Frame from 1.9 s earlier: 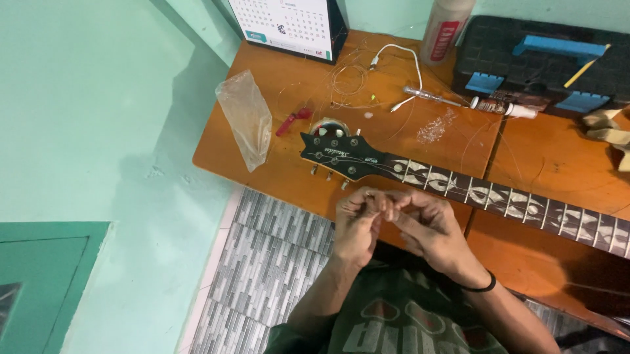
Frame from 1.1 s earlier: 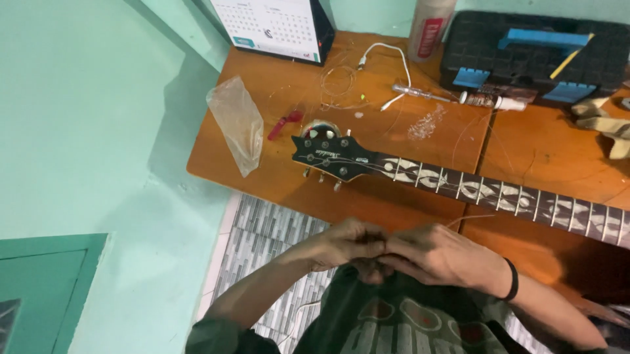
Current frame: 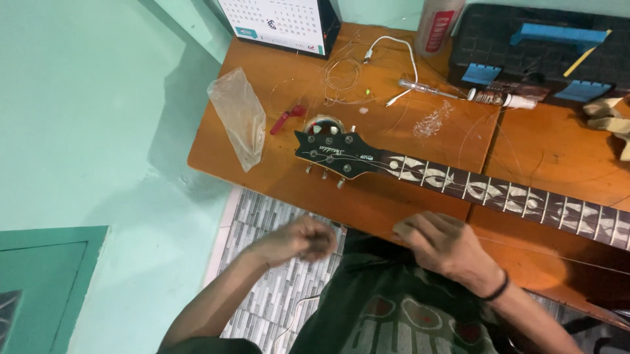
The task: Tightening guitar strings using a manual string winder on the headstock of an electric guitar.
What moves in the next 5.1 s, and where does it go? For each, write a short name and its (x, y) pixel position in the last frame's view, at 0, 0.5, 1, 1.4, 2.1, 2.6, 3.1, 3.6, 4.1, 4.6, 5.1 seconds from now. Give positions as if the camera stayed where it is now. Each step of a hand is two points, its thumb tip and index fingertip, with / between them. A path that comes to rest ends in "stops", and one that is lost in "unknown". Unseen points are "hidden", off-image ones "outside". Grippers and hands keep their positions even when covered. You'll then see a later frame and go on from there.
loose guitar string: (379, 236) (483, 262) (496, 277) (430, 217) (414, 208) (360, 186) (394, 187) (334, 176) (330, 177) (333, 181) (350, 179)
left hand: (329, 249)/(334, 262) (418, 265)/(435, 222) (474, 281)/(473, 263) (356, 207)/(331, 219) (326, 183)/(324, 193) (321, 169)/(322, 182) (322, 164)/(322, 167) (319, 159)/(319, 162) (318, 153)/(321, 162) (321, 154)/(325, 168) (323, 160)/(321, 174)
right hand: (408, 247)/(400, 237) (503, 257)/(498, 268) (519, 268)/(515, 269) (526, 233)/(520, 238) (526, 227)/(520, 225) (374, 190)/(375, 193) (446, 211)/(446, 203) (335, 178)/(331, 171) (342, 165)/(335, 167) (344, 168)/(340, 170) (360, 192)/(354, 180)

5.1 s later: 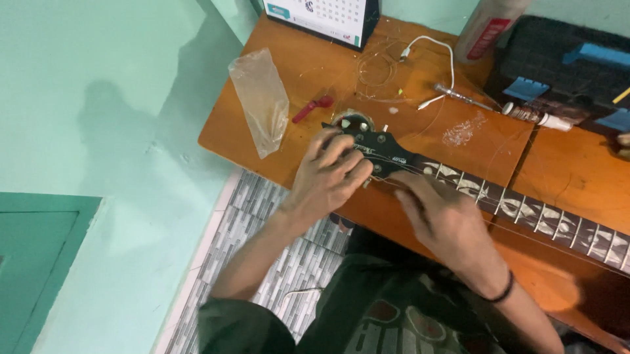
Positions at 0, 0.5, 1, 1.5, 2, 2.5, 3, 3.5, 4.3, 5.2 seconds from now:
loose guitar string: (392, 183) (452, 207) (384, 180) (378, 179) (376, 178) (377, 178) (379, 176) (394, 178) (378, 187) (383, 189)
left hand: (364, 160)/(360, 174) (360, 162)/(353, 175) (358, 163)/(356, 170) (354, 158)/(361, 168) (357, 156)/(363, 172) (360, 158)/(364, 174) (358, 154)/(362, 169) (361, 152)/(358, 169) (351, 172)/(354, 182) (362, 167)/(353, 180)
right hand: (402, 198)/(398, 185) (569, 267)/(568, 257) (396, 175)/(382, 176) (383, 180)/(379, 181) (376, 174)/(376, 181) (381, 171)/(377, 178) (378, 172)/(381, 181) (396, 172)/(384, 176) (374, 182)/(376, 190) (389, 191)/(381, 191)

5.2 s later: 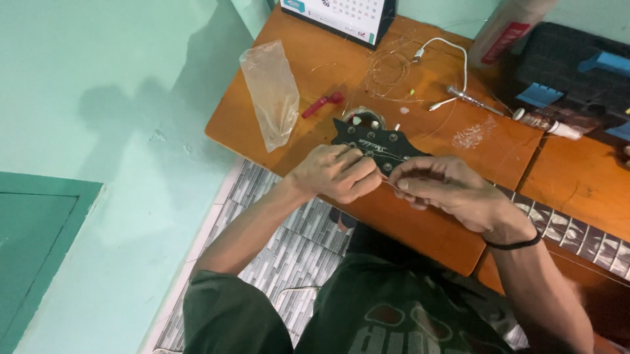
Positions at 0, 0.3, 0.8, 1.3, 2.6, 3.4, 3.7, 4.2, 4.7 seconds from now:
loose guitar string: (394, 185) (389, 185) (388, 181) (377, 207) (426, 199) (443, 296) (415, 172) (441, 182) (433, 177)
left hand: (375, 162)/(364, 175) (371, 167)/(367, 176) (356, 167)/(362, 179) (360, 195)/(361, 199) (397, 211)/(422, 200) (428, 294)/(421, 285) (393, 187)/(413, 171) (360, 171)/(364, 163) (377, 180)/(381, 173)
right hand: (400, 187)/(391, 187) (404, 190)/(390, 194) (386, 194)/(388, 181) (383, 211)/(387, 213) (446, 202)/(433, 192) (457, 313)/(448, 297) (439, 183)/(425, 179) (447, 162)/(436, 162) (441, 154)/(429, 149)

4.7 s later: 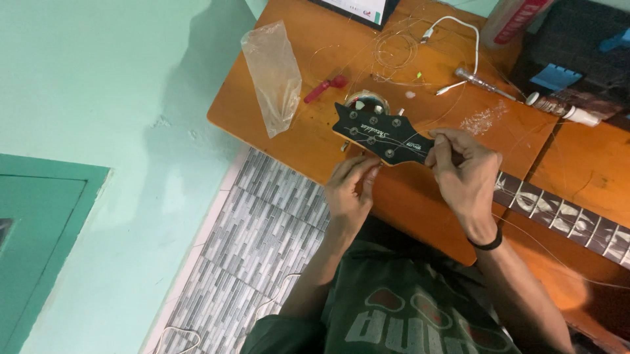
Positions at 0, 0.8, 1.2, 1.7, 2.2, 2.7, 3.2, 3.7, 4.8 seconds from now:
loose guitar string: (433, 165) (430, 161) (419, 154) (418, 161) (416, 158) (415, 165) (413, 164) (415, 166) (427, 157)
left hand: (376, 168)/(380, 160) (377, 167)/(378, 158) (387, 156)/(384, 151) (357, 169)/(353, 169) (397, 188)/(374, 155) (412, 202)/(400, 162) (401, 190)/(373, 148) (394, 191)/(380, 144) (397, 181)/(377, 138)
right hand: (442, 141)/(429, 136) (439, 154)/(428, 152) (428, 157)/(417, 156) (427, 172)/(423, 166) (416, 164)/(417, 160) (416, 172)/(414, 174) (416, 173)/(414, 172) (422, 174)/(419, 179) (431, 156)/(449, 171)

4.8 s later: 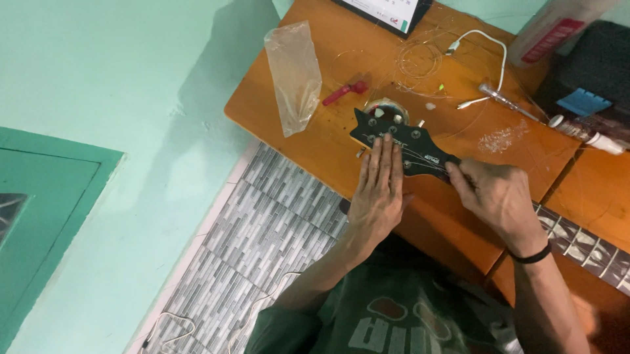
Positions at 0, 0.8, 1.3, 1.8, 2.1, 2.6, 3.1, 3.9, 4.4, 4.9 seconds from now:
loose guitar string: (446, 171) (440, 171) (463, 172) (452, 173) (483, 205) (464, 190) (426, 165) (426, 168) (423, 165) (422, 172)
left hand: (412, 192)/(398, 148) (407, 190)/(386, 146) (402, 192)/(400, 149) (400, 191)/(399, 150) (389, 178)/(398, 156) (391, 170)/(396, 165) (397, 168)/(399, 162) (395, 168)/(398, 165) (389, 164)/(397, 161) (391, 174)/(401, 166)
right hand: (450, 171)/(467, 187) (443, 177)/(465, 190) (473, 167)/(484, 197) (453, 182)/(470, 201) (490, 217)/(494, 206) (444, 200)/(470, 177) (433, 184)/(426, 177) (440, 174)/(427, 172) (435, 176)/(423, 173) (428, 182)/(425, 177)

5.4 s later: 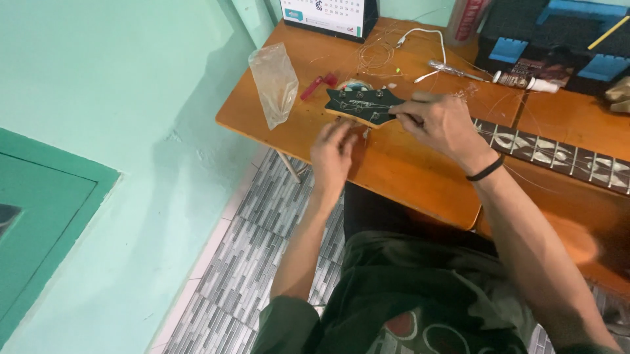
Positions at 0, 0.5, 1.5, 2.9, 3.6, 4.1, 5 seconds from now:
red string winder: (316, 85) (316, 85) (316, 85) (316, 85) (292, 82) (344, 150) (369, 143)
left hand: (348, 132)/(350, 122) (365, 143)/(366, 136) (371, 134)/(363, 138) (307, 77)/(304, 83) (301, 86)/(295, 85) (354, 157)/(349, 170) (379, 158)/(368, 160)

